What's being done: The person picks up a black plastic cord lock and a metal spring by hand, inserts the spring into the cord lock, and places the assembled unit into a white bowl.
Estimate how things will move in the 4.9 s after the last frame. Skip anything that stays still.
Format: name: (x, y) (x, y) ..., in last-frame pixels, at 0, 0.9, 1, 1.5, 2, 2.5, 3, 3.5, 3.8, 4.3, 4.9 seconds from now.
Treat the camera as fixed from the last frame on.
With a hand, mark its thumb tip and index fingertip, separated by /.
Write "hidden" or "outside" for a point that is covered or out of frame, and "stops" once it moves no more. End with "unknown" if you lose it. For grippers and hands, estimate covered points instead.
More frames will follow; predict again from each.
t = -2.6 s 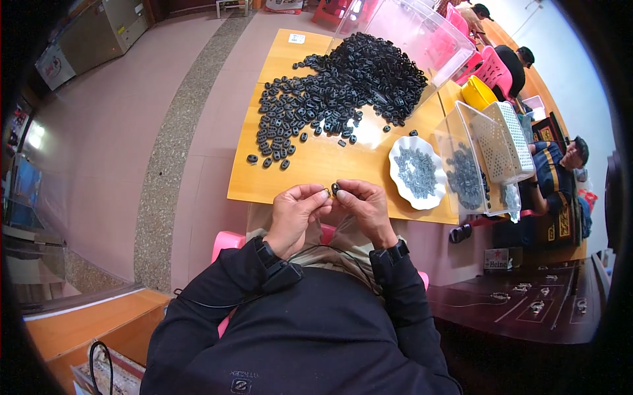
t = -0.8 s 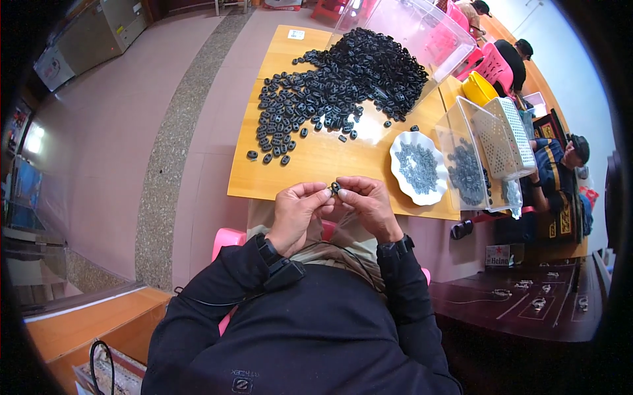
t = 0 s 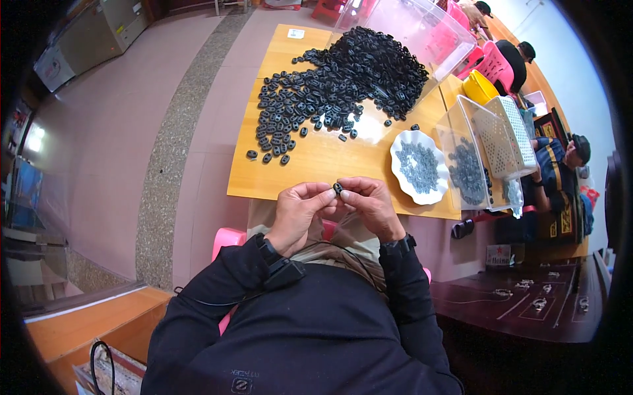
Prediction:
right hand: (345, 193)/(338, 182) (345, 199)/(338, 188) (344, 199)/(337, 189) (344, 201)/(338, 191) (343, 204)/(338, 189) (343, 202)/(337, 190) (344, 202)/(338, 191) (343, 201)/(334, 193) (344, 195)/(334, 188) (332, 207)/(338, 193) (341, 204)/(346, 192)

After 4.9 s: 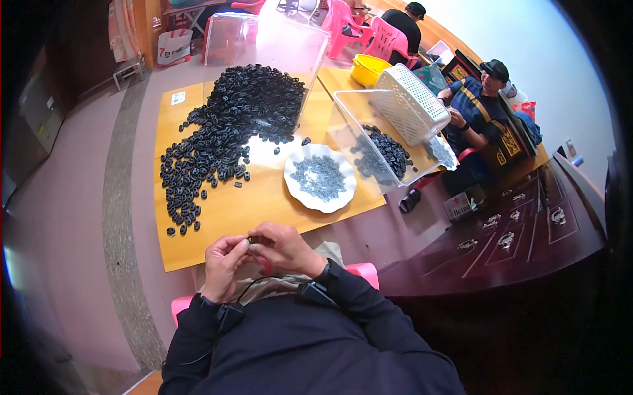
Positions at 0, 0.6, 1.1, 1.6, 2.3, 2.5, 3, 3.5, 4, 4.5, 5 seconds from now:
black oval cord lock body: (253, 239) (330, 220) (286, 196) (250, 205) (376, 130) (411, 126) hidden hidden hidden hidden hidden
left hand: (244, 243)/(247, 241) (228, 237)/(230, 234) (220, 237)/(221, 234) (234, 240)/(234, 234) (235, 238)/(236, 234) (231, 238)/(233, 235) (231, 236)/(233, 235) (235, 239)/(236, 235) (235, 238)/(237, 235) (240, 239)/(242, 236) (243, 240)/(244, 236)
right hand: (255, 245)/(255, 233) (328, 225)/(329, 215) (291, 202)/(289, 192) (257, 209)/(248, 199) (379, 138)/(380, 125) (408, 133)/(410, 119) (407, 146)/(409, 140) (340, 187)/(340, 181) (326, 194)/(325, 189) (327, 184)/(324, 181) (286, 181)/(287, 174)

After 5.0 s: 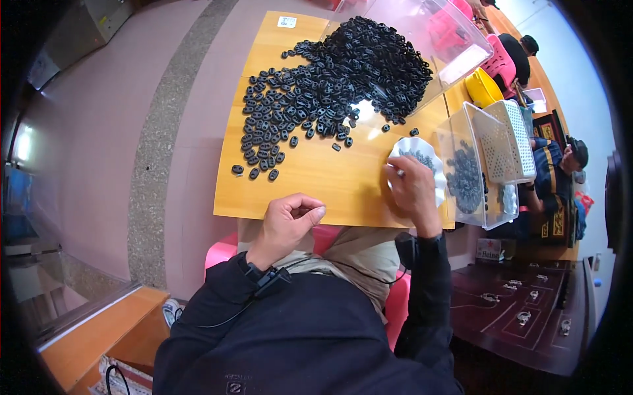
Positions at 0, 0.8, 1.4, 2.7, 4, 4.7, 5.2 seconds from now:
small black cord lock plunger: (336, 147) (336, 147) (331, 159) (324, 212) (325, 213) (332, 215) (331, 216)
right hand: (390, 168)/(392, 161) (356, 153)/(358, 146) (336, 164)/(336, 158) (329, 214)/(329, 208) (409, 186)/(411, 184) (345, 211)/(340, 209) (339, 213)/(335, 212)

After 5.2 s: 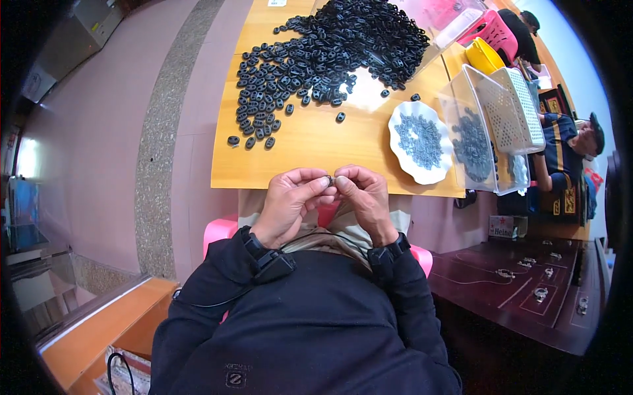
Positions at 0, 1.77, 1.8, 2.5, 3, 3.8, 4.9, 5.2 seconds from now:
black oval cord lock body: (340, 118) (340, 118) (340, 118) (340, 118) (340, 118) (342, 116) (335, 162) (336, 162)
right hand: (339, 179)/(336, 178) (338, 187)/(339, 187) (337, 188)/(338, 187) (339, 187)/(337, 184) (336, 186)/(335, 186) (342, 121)/(349, 115) (336, 170)/(333, 153) (337, 171)/(333, 154)

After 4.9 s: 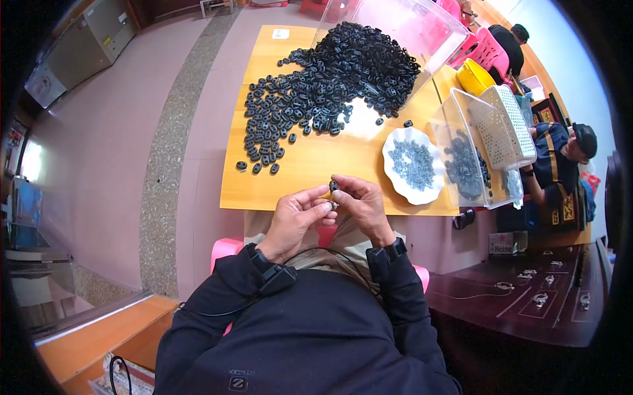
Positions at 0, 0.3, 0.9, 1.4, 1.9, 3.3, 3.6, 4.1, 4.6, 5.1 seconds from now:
small black cord lock plunger: (333, 205) (335, 206) (334, 205) (332, 203) (329, 199) (335, 208) (336, 209) (322, 196) stops
right hand: (335, 193)/(332, 178) (335, 194)/(332, 179) (337, 194)/(334, 185) (344, 189)/(342, 180) (342, 191)/(339, 178) (336, 196)/(333, 180) (335, 197)/(333, 181) (338, 201)/(333, 184) (335, 205)/(332, 187) (334, 208)/(329, 189)

